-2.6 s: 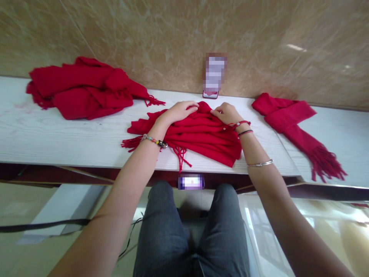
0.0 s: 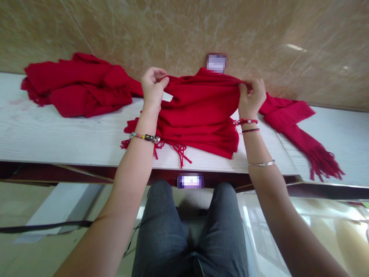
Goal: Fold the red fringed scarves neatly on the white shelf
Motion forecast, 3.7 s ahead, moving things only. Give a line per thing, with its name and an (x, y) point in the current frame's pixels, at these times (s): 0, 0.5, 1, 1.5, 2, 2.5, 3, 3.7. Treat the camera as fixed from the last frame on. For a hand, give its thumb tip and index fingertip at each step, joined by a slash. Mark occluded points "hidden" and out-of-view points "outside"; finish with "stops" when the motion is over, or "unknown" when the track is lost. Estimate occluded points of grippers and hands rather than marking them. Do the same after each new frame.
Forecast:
wide red fringed scarf: (197, 115) (193, 130) (198, 118) (194, 126) (194, 132) (204, 119) (209, 128) (207, 116)
left hand: (169, 82)/(168, 76) (184, 106)/(185, 101) (171, 81)/(175, 79) (189, 105)/(191, 107) (195, 104)/(194, 103) (160, 79)/(165, 76) unknown
right hand: (238, 84)/(232, 84) (213, 112)/(213, 113) (238, 90)/(231, 91) (224, 105)/(221, 102) (207, 110)/(208, 111) (241, 83)/(239, 90) (217, 113)/(215, 113) (240, 80)/(234, 87)

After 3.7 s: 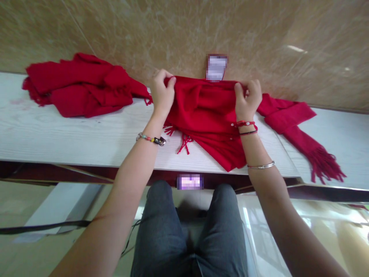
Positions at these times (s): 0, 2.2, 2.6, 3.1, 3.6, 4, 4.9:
wide red fringed scarf: (208, 117) (209, 130) (208, 132) (211, 126) (209, 130) (213, 127) (208, 110)
left hand: (169, 79)/(172, 81) (169, 102)/(171, 98) (183, 94)/(185, 96) (185, 85)/(186, 87) (194, 114)/(192, 112) (180, 90)/(183, 86) (197, 117)/(197, 97)
right hand: (241, 81)/(235, 88) (226, 112)/(224, 114) (212, 112)/(209, 114) (234, 85)/(229, 92) (214, 113)/(214, 114) (219, 100)/(219, 103) unknown

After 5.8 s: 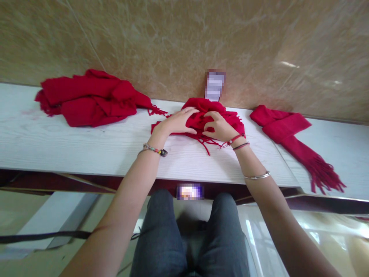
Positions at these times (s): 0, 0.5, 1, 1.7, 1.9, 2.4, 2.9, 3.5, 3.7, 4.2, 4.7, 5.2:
wide red fringed scarf: (201, 118) (196, 114) (181, 116) (176, 117) (175, 120) (164, 128) (165, 127) (169, 128) (172, 132) (176, 135) (175, 136) (171, 132)
left hand: (192, 130)/(197, 114) (185, 115)/(184, 105) (161, 104)/(156, 90) (171, 115)/(162, 106) (164, 110)/(159, 103) (158, 113)/(151, 97) (155, 108)/(155, 105) (184, 128)/(188, 123) (183, 127)/(186, 120) (181, 127)/(186, 123) (188, 141)/(190, 132) (187, 138)/(190, 130)
right hand: (203, 130)/(204, 130) (199, 138)/(197, 133) (217, 116)/(210, 116) (208, 132)/(203, 133) (223, 124)/(219, 124) (220, 124)/(218, 116) (224, 116)/(220, 115) (252, 95)/(247, 95) (245, 115)/(242, 112) (210, 137)/(209, 129) (230, 162)/(222, 153) (211, 156)/(197, 149)

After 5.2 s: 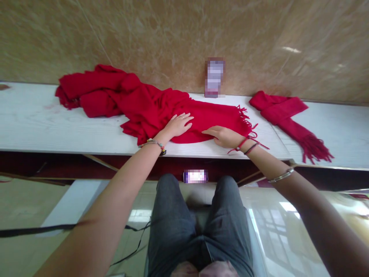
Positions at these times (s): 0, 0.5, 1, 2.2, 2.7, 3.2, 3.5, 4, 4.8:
wide red fringed scarf: (176, 119) (177, 119) (178, 119) (180, 120) (180, 123) (187, 126) (165, 108) (164, 124) (164, 127)
left hand: (191, 124)/(193, 118) (190, 123)/(193, 117) (191, 125)/(193, 118) (205, 119)/(203, 112) (199, 111)/(198, 105) unknown
right hand: (213, 138)/(201, 133) (241, 124)/(232, 120) (266, 129)/(256, 133) (227, 124)/(227, 118) (220, 116)/(221, 111) (221, 117)/(221, 112) (221, 117)/(221, 112) (223, 118)/(222, 113) (229, 123)/(229, 116)

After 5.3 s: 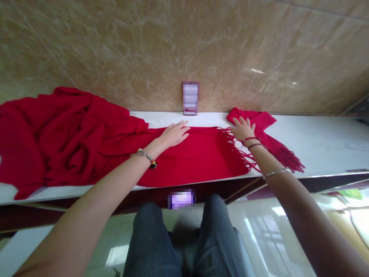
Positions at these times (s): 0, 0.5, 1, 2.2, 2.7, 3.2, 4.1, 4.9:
narrow folded red fringed scarf: (262, 135) (270, 130) (282, 128) (280, 134) stops
left hand: (187, 134)/(189, 130) (241, 128)/(240, 120) (255, 127)/(253, 121) (181, 135)/(182, 133) (182, 136)/(179, 129) (177, 134)/(169, 126) (195, 138)/(195, 127) unknown
right hand: (229, 128)/(232, 120) (249, 133)/(252, 126) (263, 133)/(267, 125) (209, 123)/(207, 124) (196, 132)/(196, 126) (204, 133)/(207, 127) (226, 130)/(224, 123) (244, 119)/(241, 113)

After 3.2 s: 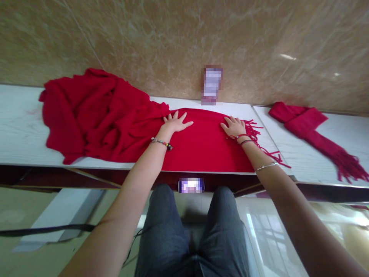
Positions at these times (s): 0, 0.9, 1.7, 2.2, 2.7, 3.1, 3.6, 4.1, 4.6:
left hand: (194, 123)/(185, 113) (211, 128)/(212, 117) unknown
right hand: (221, 124)/(224, 118) (245, 123)/(244, 115) (268, 113)/(266, 106) (236, 125)/(233, 124) (238, 123)/(234, 119) (237, 125)/(235, 125) (239, 120)/(238, 109) (234, 123)/(234, 119) (242, 125)/(238, 122)

